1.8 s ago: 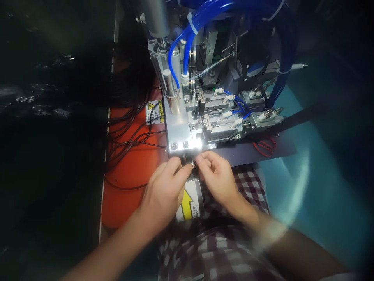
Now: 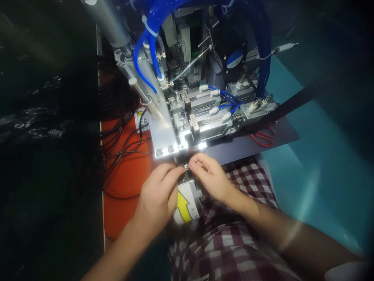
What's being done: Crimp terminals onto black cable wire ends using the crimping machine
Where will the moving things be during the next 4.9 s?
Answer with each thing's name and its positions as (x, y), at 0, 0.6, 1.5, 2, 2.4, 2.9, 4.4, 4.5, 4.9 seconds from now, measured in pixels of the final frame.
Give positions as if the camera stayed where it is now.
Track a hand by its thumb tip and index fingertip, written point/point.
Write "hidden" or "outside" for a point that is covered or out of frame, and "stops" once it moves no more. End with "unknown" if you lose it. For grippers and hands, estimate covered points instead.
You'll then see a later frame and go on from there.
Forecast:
black cable with stripped wire ends: (120, 197) (116, 201) (100, 205) (101, 206) (101, 206) (91, 183) (127, 182) stops
left hand: (175, 178)/(185, 171) (169, 178)/(182, 171) (150, 189)/(159, 184) (144, 190)/(156, 181) (142, 193)/(156, 181) (132, 172)/(150, 158) outside/(53, 255) (49, 272)/(57, 242) (74, 258)/(79, 264)
right hand: (189, 163)/(193, 171) (189, 160)/(194, 171) (186, 165)/(193, 172) (186, 167)/(194, 172) (195, 166)/(203, 174) (220, 193)/(227, 199) unknown

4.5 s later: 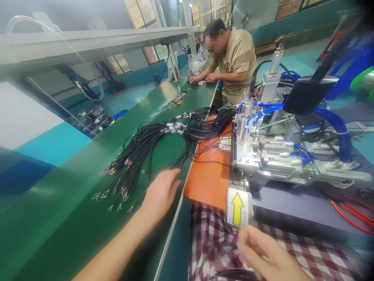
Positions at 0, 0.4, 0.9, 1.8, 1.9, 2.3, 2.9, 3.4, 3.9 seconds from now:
black cable with stripped wire ends: hidden (191, 168) (211, 180) (205, 175) (207, 176) (212, 173) (213, 171) stops
left hand: (179, 181)/(181, 173) (198, 177)/(192, 184) (222, 196)/(216, 210) (242, 195)/(248, 195) (242, 191)/(247, 191) (252, 192)/(252, 189) (254, 196)/(251, 199) (251, 185)/(247, 188) (253, 186)/(248, 187)
right hand: (233, 242)/(243, 257) (229, 234)/(238, 251) (237, 226)/(241, 246) (251, 194)/(254, 207) (255, 193)/(254, 197) (256, 189)/(256, 194) (255, 188)/(248, 190) (253, 186)/(252, 188) (252, 185)/(251, 189)

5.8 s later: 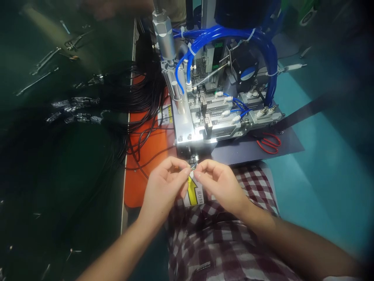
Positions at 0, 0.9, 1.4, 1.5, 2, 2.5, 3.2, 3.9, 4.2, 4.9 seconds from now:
left hand: (191, 168)/(187, 171) (188, 163)/(186, 171) (192, 168)/(192, 169) (193, 170)/(192, 170) (196, 173)/(193, 174) (196, 174)/(193, 175) (193, 169)/(191, 175) (189, 167)/(187, 173) (191, 168)/(188, 174) (191, 169)/(189, 176)
right hand: (193, 173)/(197, 178) (192, 174)/(195, 181) (195, 171)/(196, 175) (196, 170)/(197, 170) (198, 171)/(198, 177) (203, 173)/(199, 170) (198, 172)/(199, 175) (190, 177)/(191, 184) (193, 171)/(195, 175) (191, 171)/(194, 173)

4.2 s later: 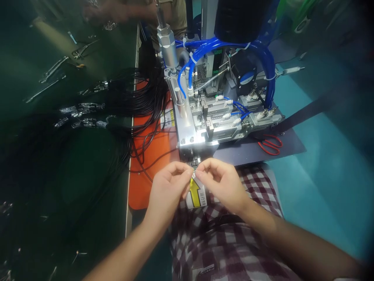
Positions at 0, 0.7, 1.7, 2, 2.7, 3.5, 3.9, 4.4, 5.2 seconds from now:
left hand: (194, 170)/(191, 176) (194, 171)/(192, 178) (193, 172)/(191, 178) (192, 171)/(190, 177) (198, 170)/(195, 177) (198, 165)/(197, 172) stops
right hand: (197, 173)/(198, 177) (195, 173)/(197, 175) (193, 173)/(197, 175) (194, 171)/(197, 176) (200, 169)/(203, 178) (199, 166)/(201, 169) stops

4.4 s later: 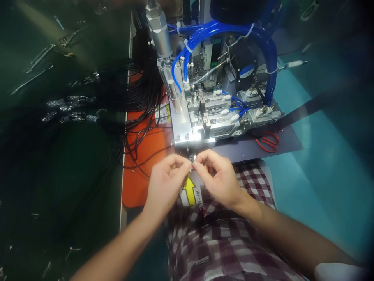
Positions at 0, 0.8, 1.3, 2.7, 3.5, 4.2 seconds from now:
left hand: (193, 164)/(190, 171) (193, 162)/(191, 168) (191, 162)/(195, 166) (190, 160)/(194, 159) stops
right hand: (194, 164)/(196, 168) (194, 164)/(197, 168) (197, 159)/(201, 168) (198, 155)/(200, 161) stops

